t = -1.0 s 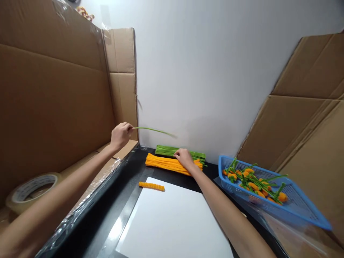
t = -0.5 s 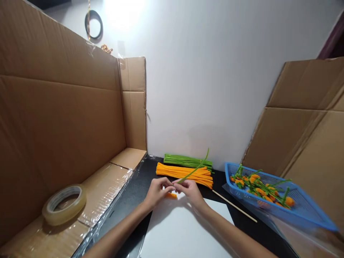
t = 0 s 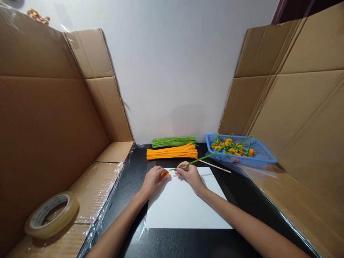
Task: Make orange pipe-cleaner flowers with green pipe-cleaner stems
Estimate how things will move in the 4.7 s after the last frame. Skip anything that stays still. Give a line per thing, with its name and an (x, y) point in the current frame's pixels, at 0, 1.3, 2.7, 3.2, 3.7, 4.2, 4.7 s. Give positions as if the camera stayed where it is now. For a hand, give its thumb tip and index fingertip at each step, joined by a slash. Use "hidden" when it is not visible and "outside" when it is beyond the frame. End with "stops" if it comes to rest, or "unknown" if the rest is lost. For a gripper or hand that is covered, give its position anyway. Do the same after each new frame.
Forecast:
green pipe cleaner: (197, 161) (218, 170) (225, 183) (208, 171) (198, 162) (203, 169) (204, 169)
left hand: (168, 175)/(168, 175) (175, 182)/(176, 178) (172, 177)/(173, 175) (174, 178)/(173, 176) (173, 177)/(173, 174) (173, 176)/(172, 173) (172, 178)/(171, 171)
right hand: (176, 167)/(179, 167) (178, 176)/(177, 178) (176, 172)/(179, 173) (176, 176)/(176, 173) (179, 173)/(180, 172) stops

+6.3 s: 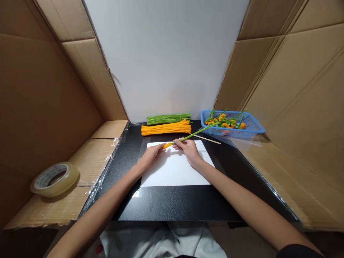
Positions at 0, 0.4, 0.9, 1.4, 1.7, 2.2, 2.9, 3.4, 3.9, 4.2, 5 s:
green pipe cleaner: (193, 134) (192, 135) (185, 137) (180, 122) (181, 123) (180, 122) (175, 124) (187, 130) (184, 131) (183, 129) (186, 135)
left hand: (163, 149)/(166, 145) (163, 146)/(163, 145) (164, 147)/(164, 145) (167, 147)/(166, 149) (168, 147)/(166, 149) (168, 148)/(164, 146) (169, 148)/(166, 145) (168, 147)/(169, 147) (169, 149)/(170, 150) (169, 150)/(170, 151) (170, 151)/(170, 155)
right hand: (174, 139)/(175, 141) (177, 137)/(178, 138) (167, 147)/(165, 147) (166, 148)/(166, 147) (167, 148)/(167, 150) (167, 149)/(167, 151) (167, 149)/(166, 151) (176, 138)/(175, 138) (174, 139)/(174, 142) (171, 142)/(172, 145) (170, 144)/(172, 145)

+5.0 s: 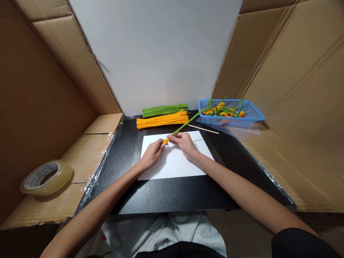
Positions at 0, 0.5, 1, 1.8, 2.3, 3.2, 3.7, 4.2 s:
green pipe cleaner: (183, 126) (180, 124) (186, 123) (189, 125) (191, 128) (169, 133) (165, 148) (166, 151)
coiled orange pipe cleaner: (165, 142) (166, 143) (169, 135) (175, 133) (179, 132) (155, 134) (156, 147) (156, 150)
left hand: (166, 144)/(166, 147) (166, 143)/(165, 151) (160, 138)/(160, 138) (163, 141)/(162, 145) (158, 138)/(157, 143) (143, 128)/(147, 130) (151, 130)/(153, 129) (160, 135)/(162, 139)
right hand: (166, 136)/(168, 138) (166, 136)/(168, 137) (175, 127)/(178, 128) (162, 143)/(163, 139) (166, 137)/(168, 135) (179, 125)/(179, 127) (169, 134)/(170, 129) (170, 136)/(164, 128)

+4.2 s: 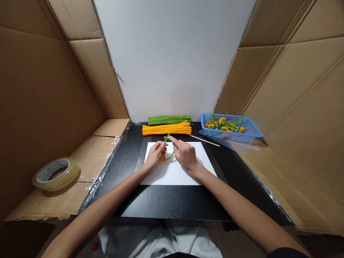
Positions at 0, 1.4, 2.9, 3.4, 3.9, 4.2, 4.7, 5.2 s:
coiled orange pipe cleaner: (161, 156) (160, 156) (164, 143) (166, 141) (166, 143) (168, 149) (165, 149) (164, 149)
left hand: (166, 142)/(166, 147) (167, 145)/(168, 152) (166, 145)/(163, 143) (166, 144)/(164, 143) (165, 142)/(166, 146) (167, 150)/(167, 153) (160, 151)/(160, 152) (159, 151)/(160, 151)
right hand: (175, 144)/(169, 136) (172, 149)/(166, 145) (171, 145)/(171, 146) (172, 143)/(175, 143) stops

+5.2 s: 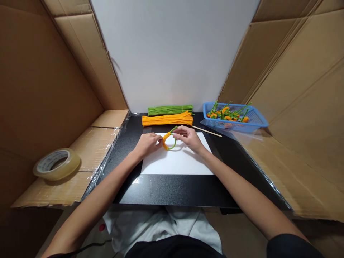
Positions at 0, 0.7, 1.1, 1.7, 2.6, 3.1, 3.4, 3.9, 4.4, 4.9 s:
green pipe cleaner: (173, 147) (172, 145) (170, 138) (170, 145) (163, 135) (172, 131) (165, 134) (168, 133) (170, 133) (171, 134)
coiled orange pipe cleaner: (164, 139) (165, 136) (170, 138) (165, 143) (168, 135) (168, 130) (166, 132) (162, 134) (165, 136) (165, 140)
left hand: (159, 141)/(160, 142) (155, 139)/(155, 141) (155, 134)/(156, 135) (159, 142)/(159, 142) (144, 135)/(147, 136) (165, 138)/(167, 128) (162, 134)/(164, 131) (164, 135)/(165, 131) (168, 137)/(168, 134) (171, 140)/(166, 137)
right hand: (172, 134)/(173, 132) (177, 131)/(179, 134) (179, 134)/(180, 137) (174, 140)/(172, 142) (182, 135)/(179, 138) (178, 133)/(177, 138) (172, 136)/(170, 139) (175, 134)/(172, 136) (169, 135)/(168, 134) (169, 136)/(170, 138)

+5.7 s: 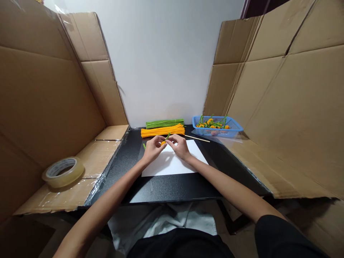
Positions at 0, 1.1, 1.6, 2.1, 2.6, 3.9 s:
green pipe cleaner: (166, 140) (158, 153) (155, 153) (154, 153) (154, 155) (151, 153)
coiled orange pipe cleaner: (163, 143) (156, 149) (155, 148) (151, 150) (149, 148) (148, 147)
left hand: (167, 144)/(165, 141) (156, 132)/(158, 147) (151, 131)/(152, 145) (151, 130)/(152, 148) (142, 128)/(148, 146) (143, 128)/(148, 145)
right hand: (165, 140)/(166, 143) (161, 144)/(162, 144) (156, 150)/(154, 151) stops

